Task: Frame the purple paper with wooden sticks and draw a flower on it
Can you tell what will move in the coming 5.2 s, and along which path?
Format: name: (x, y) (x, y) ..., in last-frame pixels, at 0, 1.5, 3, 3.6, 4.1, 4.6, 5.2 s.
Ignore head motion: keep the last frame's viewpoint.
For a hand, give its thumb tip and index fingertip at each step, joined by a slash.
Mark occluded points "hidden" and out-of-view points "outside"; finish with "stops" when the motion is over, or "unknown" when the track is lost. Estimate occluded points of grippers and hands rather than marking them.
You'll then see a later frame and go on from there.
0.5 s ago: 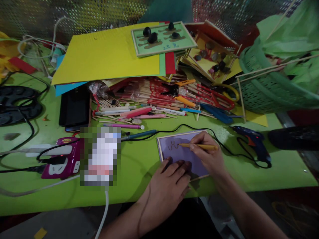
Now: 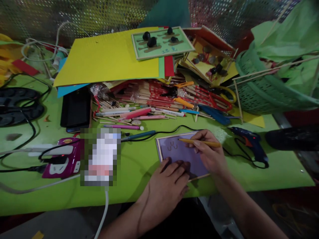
yellow pen: (199, 143) (193, 146) (192, 147) stops
right hand: (194, 140)/(195, 140) (185, 143)/(190, 144) stops

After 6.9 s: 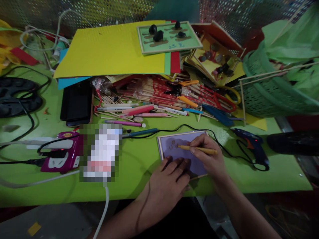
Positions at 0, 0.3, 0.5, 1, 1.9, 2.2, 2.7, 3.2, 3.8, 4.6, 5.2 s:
yellow pen: (198, 149) (197, 150) (197, 150) (196, 148) (197, 148) (198, 149) (193, 150) (192, 150) (191, 153) (192, 150) (190, 151)
right hand: (190, 147)/(193, 148) (190, 148)/(193, 149) (190, 148)/(193, 148) (189, 146)/(192, 147) (190, 147)/(194, 147) (191, 147)/(194, 148) (186, 149)/(188, 148) (185, 149)/(187, 148) (184, 151)/(187, 152) (185, 149)/(187, 149) (183, 150)/(186, 149)

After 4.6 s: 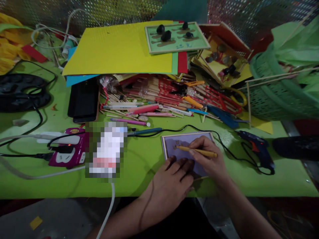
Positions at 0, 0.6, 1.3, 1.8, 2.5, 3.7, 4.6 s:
yellow pen: (197, 151) (194, 151) (195, 152) (195, 152) (219, 146) (232, 153) (206, 137)
purple paper with wooden stick frame: (189, 157) (189, 157) (189, 157) (189, 157) (192, 159) (196, 162) (194, 155)
left hand: (192, 186)/(194, 174) (192, 185)/(194, 174) (192, 186)/(194, 175) (192, 186)/(194, 175) (184, 186)/(187, 178) (158, 141)/(162, 128) (206, 192)/(211, 171)
right hand: (189, 149)/(192, 149) (187, 150)/(190, 149) (188, 149)/(190, 150) (189, 150)/(192, 150) (214, 143)/(213, 140) (225, 150)/(221, 144) (198, 138)/(196, 135)

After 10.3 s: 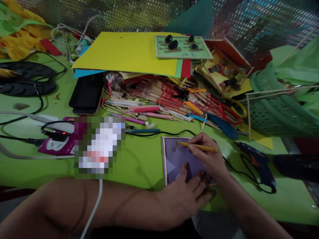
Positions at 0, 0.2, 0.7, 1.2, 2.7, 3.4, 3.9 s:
yellow pen: (197, 147) (197, 147) (197, 147) (197, 147) (201, 152) stops
right hand: (188, 145)/(191, 145) (188, 145)/(190, 144) (188, 146)/(190, 145) (188, 145)/(191, 145) (193, 150)/(195, 150) stops

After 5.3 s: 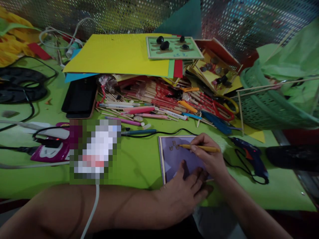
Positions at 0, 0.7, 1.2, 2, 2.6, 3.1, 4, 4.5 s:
yellow pen: (199, 148) (197, 149) (196, 149) (200, 149) (192, 151) stops
right hand: (191, 145)/(193, 147) (189, 147)/(191, 147) (188, 147)/(190, 148) (190, 147)/(192, 146) (184, 150)/(186, 149) (183, 150)/(186, 149) (184, 149)/(186, 148) (185, 148)/(187, 147)

